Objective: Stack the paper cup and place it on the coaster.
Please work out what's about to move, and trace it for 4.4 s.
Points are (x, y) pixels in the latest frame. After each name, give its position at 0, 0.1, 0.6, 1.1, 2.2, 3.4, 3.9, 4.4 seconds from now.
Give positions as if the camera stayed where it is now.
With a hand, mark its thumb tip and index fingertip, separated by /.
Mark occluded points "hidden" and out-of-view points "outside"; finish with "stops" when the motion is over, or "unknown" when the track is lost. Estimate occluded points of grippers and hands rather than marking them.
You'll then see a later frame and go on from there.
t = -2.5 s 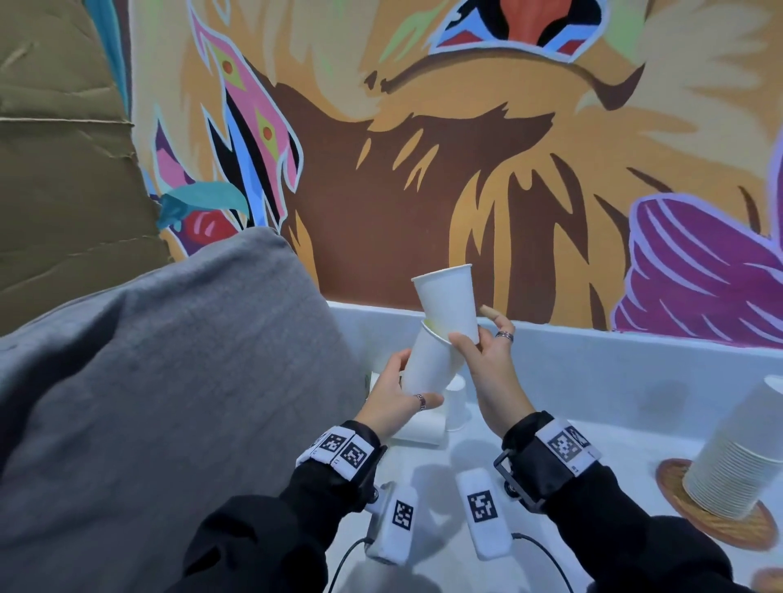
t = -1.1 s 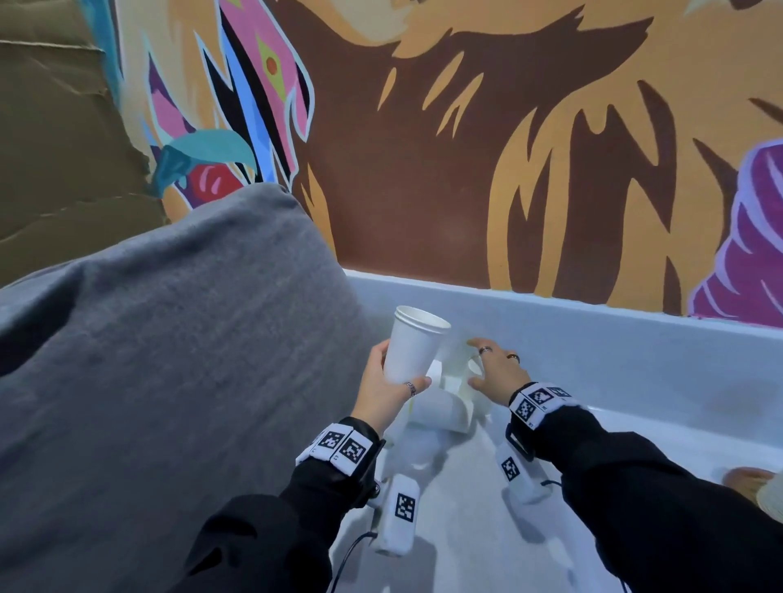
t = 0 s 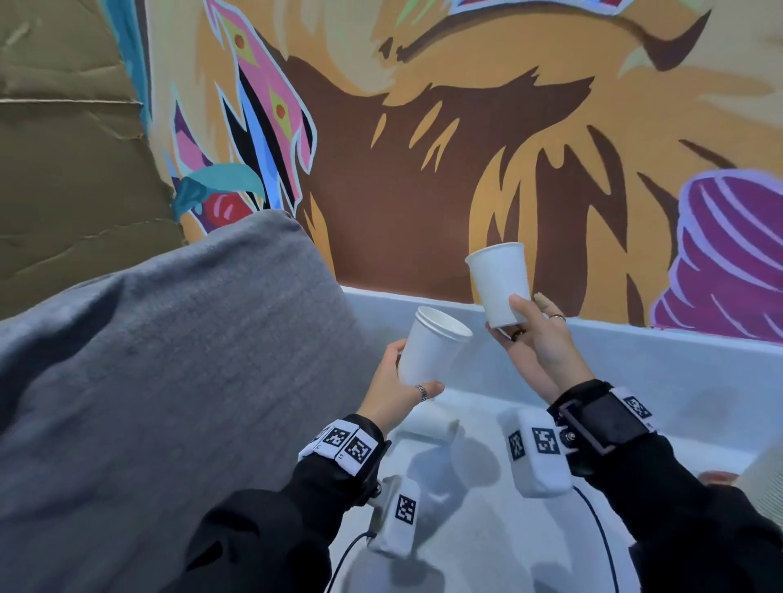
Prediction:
white paper cup (base of nested stack): (432, 346) (436, 347) (423, 316) (431, 297) (438, 321) (386, 327) (364, 327) (372, 333)
white paper cup: (500, 284) (511, 277) (495, 298) (484, 344) (527, 318) hidden hidden hidden
left hand: (440, 383)/(417, 342) (442, 386)/(420, 343) (443, 355)/(417, 318) (452, 339)/(430, 300) (459, 369)/(440, 326) (412, 365)/(387, 334) (384, 361)/(363, 337) (393, 367)/(371, 342)
right hand: (509, 298)/(527, 292) (509, 299)/(521, 296) (510, 321)/(508, 314) (479, 384)/(498, 343) (497, 346)/(554, 294) (438, 378)/(444, 368) (419, 421)/(430, 379) (441, 448)/(426, 390)

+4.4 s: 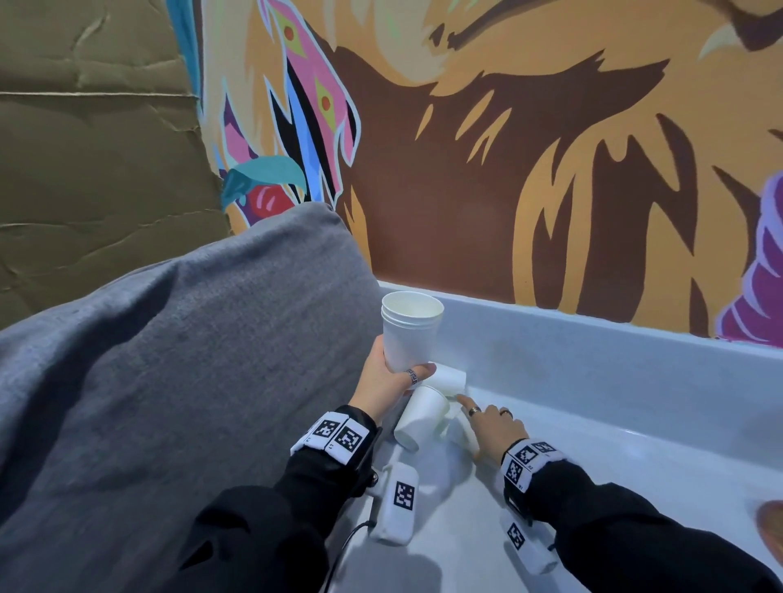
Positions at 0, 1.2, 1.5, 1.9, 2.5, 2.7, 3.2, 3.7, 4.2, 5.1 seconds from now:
white paper cup (base of nested stack): (410, 330) (428, 339) (422, 337) (411, 336) (397, 340) (406, 341) (450, 339) (507, 354) (535, 363) (543, 386)
white paper cup: (421, 418) (421, 418) (421, 418) (421, 418) (406, 410) (443, 326) (483, 333) hidden hidden hidden
white paper cup: (447, 380) (447, 380) (447, 380) (447, 380) (447, 380) (447, 380) (447, 380) (447, 380) (451, 375) (467, 370)
left hand: (430, 365)/(408, 338) (452, 383)/(427, 350) (445, 380)/(420, 349) (428, 375)/(409, 347) (414, 377)/(395, 351) (424, 381)/(403, 353) (474, 384)/(454, 350) (502, 408)/(497, 368) (463, 383)/(454, 364) (455, 380)/(452, 364)
right hand: (474, 451)/(460, 391) (480, 311)/(459, 299) (461, 407)/(467, 412) (458, 433)/(445, 430) (427, 401)/(429, 407) (467, 328)/(468, 336) (478, 314)/(475, 336) (483, 369)/(532, 310) (512, 375)/(559, 324) (523, 395)/(564, 353)

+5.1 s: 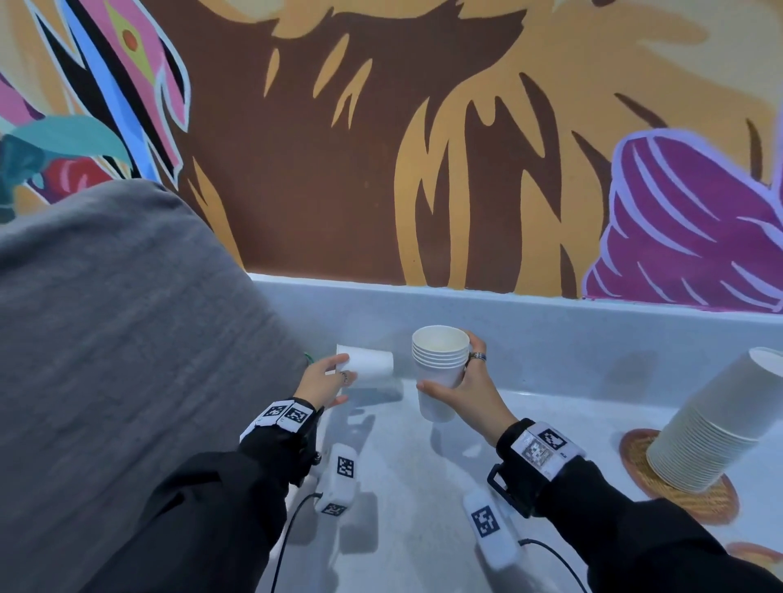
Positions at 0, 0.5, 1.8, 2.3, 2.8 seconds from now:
white paper cup (base of nested stack): (439, 370) (470, 376) outside outside outside
white paper cup: (365, 363) (398, 312) hidden hidden hidden
left hand: (353, 375)/(348, 357) (371, 317)/(372, 288) outside outside outside
right hand: (421, 383)/(457, 333) (448, 394)/(479, 335) outside unknown

